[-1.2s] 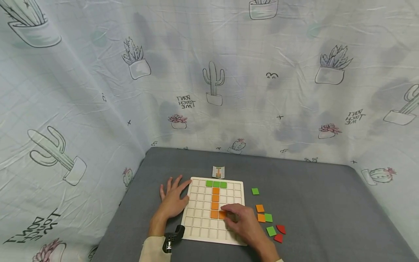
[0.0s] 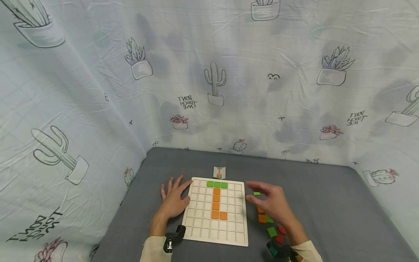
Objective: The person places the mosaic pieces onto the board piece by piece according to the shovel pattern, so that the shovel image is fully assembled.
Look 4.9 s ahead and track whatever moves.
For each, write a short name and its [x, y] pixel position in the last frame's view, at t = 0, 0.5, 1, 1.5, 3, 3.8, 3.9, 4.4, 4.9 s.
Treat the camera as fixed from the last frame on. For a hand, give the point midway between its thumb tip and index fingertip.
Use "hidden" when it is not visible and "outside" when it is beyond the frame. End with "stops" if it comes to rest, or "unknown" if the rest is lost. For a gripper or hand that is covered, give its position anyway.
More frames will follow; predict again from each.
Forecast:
green square tile: [257, 193] [257, 193] [257, 193] [257, 193] [258, 191] [259, 201] [257, 204] [243, 214] [231, 221]
right hand: [246, 192] [258, 188] [260, 188] [257, 191] [258, 192] [259, 202] [257, 205] [242, 216] [232, 223]

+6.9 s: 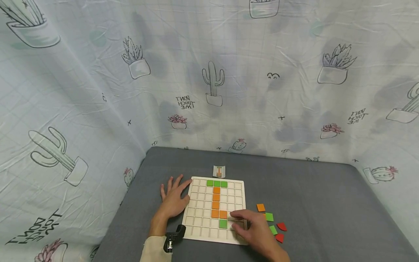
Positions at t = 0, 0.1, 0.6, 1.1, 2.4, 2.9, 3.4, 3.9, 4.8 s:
green square tile: [269, 217] [269, 217] [269, 217] [269, 217] [269, 217] [269, 216] [261, 213] [238, 220] [215, 231]
right hand: [230, 223] [234, 222] [256, 220] [270, 219] [268, 219] [269, 218] [261, 214] [237, 222] [213, 234]

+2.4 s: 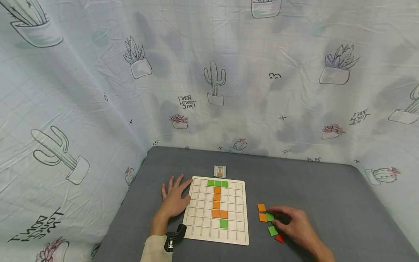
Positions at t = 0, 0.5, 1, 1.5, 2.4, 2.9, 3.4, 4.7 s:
green square tile: [270, 217] [270, 215] [262, 213] [239, 220] [216, 230] stops
right hand: [269, 219] [270, 218] [262, 214] [239, 222] [214, 233] [212, 236] [212, 236] [250, 224]

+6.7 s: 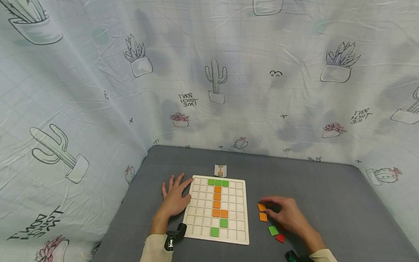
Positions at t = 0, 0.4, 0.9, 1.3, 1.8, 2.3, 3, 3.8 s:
orange square tile: [262, 207] [262, 206] [260, 206] [249, 211] [235, 213] [224, 210] [215, 209] [209, 212]
right hand: [262, 208] [263, 207] [260, 208] [250, 213] [235, 214] [224, 211] [214, 211] [206, 214]

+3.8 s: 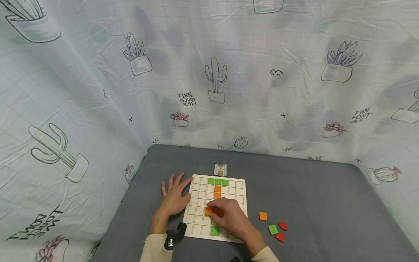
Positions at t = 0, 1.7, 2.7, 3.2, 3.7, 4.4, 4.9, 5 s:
right hand: [206, 213] [208, 212] [207, 212] [228, 214] [255, 214] [271, 214] [267, 215] [265, 215]

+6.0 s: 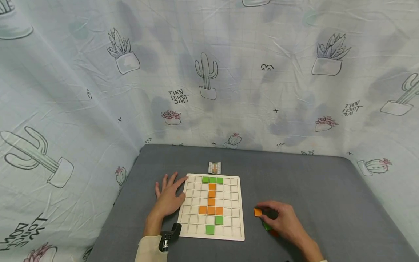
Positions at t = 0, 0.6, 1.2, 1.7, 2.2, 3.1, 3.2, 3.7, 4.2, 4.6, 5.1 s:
orange square tile: [258, 213] [258, 209] [249, 208] [227, 213] [215, 215] [210, 219] stops
right hand: [258, 214] [258, 212] [250, 211] [227, 216] [213, 218] [207, 222] [207, 222] [208, 222] [229, 219] [253, 215] [277, 218]

